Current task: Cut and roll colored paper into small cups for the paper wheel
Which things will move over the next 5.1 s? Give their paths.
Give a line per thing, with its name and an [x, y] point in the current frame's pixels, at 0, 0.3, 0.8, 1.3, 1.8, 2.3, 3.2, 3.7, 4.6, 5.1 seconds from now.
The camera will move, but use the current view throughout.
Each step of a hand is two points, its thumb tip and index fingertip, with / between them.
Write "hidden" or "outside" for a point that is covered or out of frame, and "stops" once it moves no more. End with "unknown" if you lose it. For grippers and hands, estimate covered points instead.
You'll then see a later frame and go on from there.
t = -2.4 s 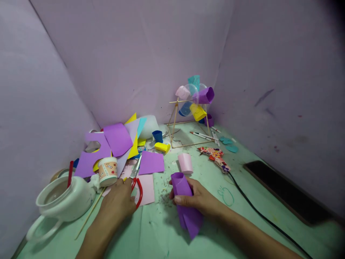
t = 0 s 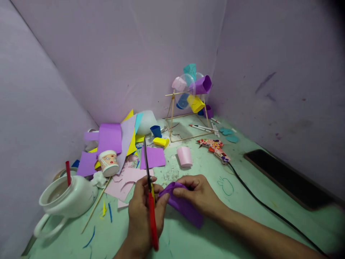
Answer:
red and yellow handled scissors: [150, 193] [151, 194] [149, 185] [149, 196] [148, 188] [148, 185] [147, 188] [149, 191] [150, 193] [139, 188]
rolled purple paper: [182, 204] [182, 207] [180, 200] [176, 199] [177, 196] [176, 196] [186, 205] [194, 191] [188, 217] [171, 195]
white patterned paper cup: [109, 163] [109, 163] [109, 163] [111, 145] [114, 127] [180, 120] [178, 123] stops
left hand: [167, 190]/[154, 183] [169, 190]/[155, 182] [161, 183]/[153, 176] [160, 184]/[155, 180] [157, 184]/[154, 178] [159, 180]/[155, 177] [170, 185]/[154, 175] [155, 188]/[157, 176] [165, 186]/[161, 183] [155, 183]/[149, 176]
right hand: [172, 191]/[172, 193] [172, 193]/[171, 195] [165, 155]/[163, 157] [101, 170]/[93, 171] [122, 138]/[114, 125] [177, 123]/[180, 120] [169, 196]/[171, 194] [182, 183]/[181, 180] [170, 193]/[174, 202] [178, 212]/[166, 181]

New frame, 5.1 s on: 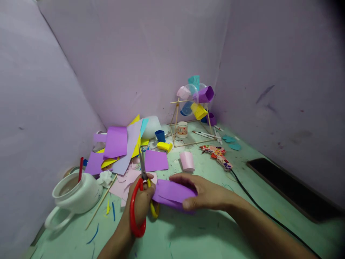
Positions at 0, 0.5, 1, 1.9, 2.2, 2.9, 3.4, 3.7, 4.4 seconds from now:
red and yellow handled scissors: [144, 187] [152, 187] [153, 185] [151, 194] [155, 193] [158, 193] [158, 193] [151, 189] [147, 181]
rolled purple paper: [174, 195] [173, 201] [170, 202] [170, 210] [169, 214] [170, 213] [169, 210] [167, 202] [164, 194]
left hand: [159, 183]/[153, 177] [169, 193]/[160, 182] [169, 193]/[159, 181] [156, 208]/[161, 190] [160, 210]/[165, 195] [160, 207]/[165, 197] [158, 203]/[165, 194] [157, 193]/[160, 187] [154, 186]/[155, 183]
right hand: [180, 210]/[169, 182] [176, 218]/[169, 188] [177, 214]/[170, 192] [179, 215]/[164, 194] [174, 210]/[164, 197] [174, 201]/[164, 194] [173, 209]/[163, 193] [178, 205]/[167, 190] [178, 197]/[170, 184]

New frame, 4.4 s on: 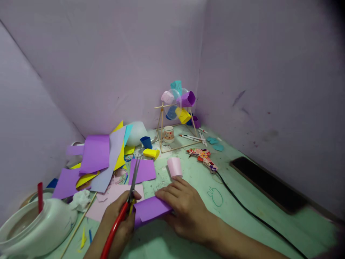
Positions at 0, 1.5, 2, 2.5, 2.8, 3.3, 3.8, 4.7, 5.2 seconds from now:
red and yellow handled scissors: [129, 200] [92, 194] [115, 197] [139, 199] [136, 198] [144, 210] [139, 206] [147, 185] [148, 186]
rolled purple paper: [151, 210] [105, 166] [106, 173] stops
rolled yellow paper cup: [151, 153] [151, 153] [151, 153] [151, 153] [151, 153] [151, 153] [146, 155] [179, 175] [174, 188]
left hand: [138, 205]/[139, 200] [105, 185]/[105, 179] unknown
right hand: [166, 213]/[156, 199] [169, 191]/[169, 167] [182, 170]/[182, 163] [188, 166]/[184, 162] [219, 134]/[216, 134] [165, 151]/[163, 153] [142, 155]/[144, 152] [183, 170]/[182, 161] [173, 197]/[175, 179]

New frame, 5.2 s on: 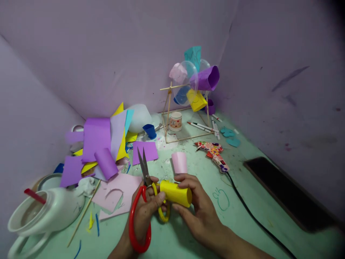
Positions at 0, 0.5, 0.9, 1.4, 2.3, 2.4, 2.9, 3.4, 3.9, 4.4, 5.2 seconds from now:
red and yellow handled scissors: [148, 190] [151, 193] [149, 193] [166, 195] [168, 196] [167, 196] [164, 198] [164, 200] [151, 198] [152, 199] [167, 198]
rolled yellow paper cup: [176, 194] [177, 209] [195, 185] [201, 185] [196, 192] [196, 192] [197, 193] [199, 190] [180, 215] [189, 189] [193, 196]
left hand: [164, 191]/[156, 179] [165, 199]/[164, 187] [160, 192]/[158, 185] [166, 206]/[166, 187] [165, 208]/[168, 192] [165, 209]/[168, 192] [160, 213]/[165, 193] [157, 218]/[165, 196] [166, 202]/[160, 192] [162, 199]/[161, 188] [167, 210]/[167, 189]
right hand: [175, 206]/[178, 189] [181, 227]/[168, 183] [193, 178]/[186, 169] [191, 180]/[191, 168] [189, 185]/[189, 172] [188, 186]/[188, 171] [187, 186]/[187, 170] [188, 187]/[186, 167] [176, 217]/[171, 184] [186, 191]/[179, 174] [184, 192]/[182, 174]

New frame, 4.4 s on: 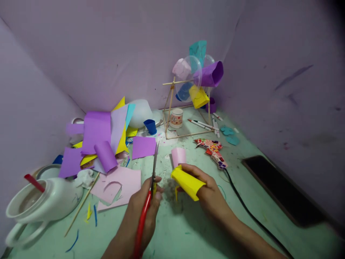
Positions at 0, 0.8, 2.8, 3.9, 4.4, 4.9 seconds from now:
red and yellow handled scissors: [151, 191] [166, 191] [156, 196] stops
rolled yellow paper cup: [188, 183] [192, 189] [192, 189] [190, 191] [189, 194] [189, 195]
left hand: [161, 192]/[160, 181] [165, 203]/[165, 182] [146, 214]/[157, 190] [140, 210]/[151, 187] [142, 209]/[152, 186] [144, 208]/[152, 188]
right hand: [185, 184]/[178, 168] [183, 184]/[181, 168] [183, 183]/[181, 166] [180, 191]/[185, 158] [181, 198]/[184, 159] [181, 197]/[183, 160]

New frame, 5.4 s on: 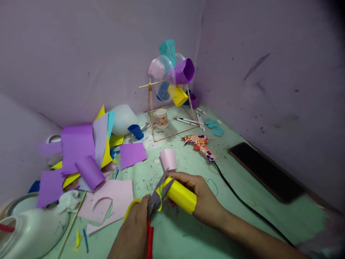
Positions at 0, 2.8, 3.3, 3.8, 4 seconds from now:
rolled yellow paper cup: [181, 196] [178, 203] [178, 202] [181, 200] [180, 200]
right hand: [167, 199]/[161, 183] [171, 201]/[162, 185] [173, 203]/[161, 184] [172, 202]/[163, 176] [172, 204]/[164, 176]

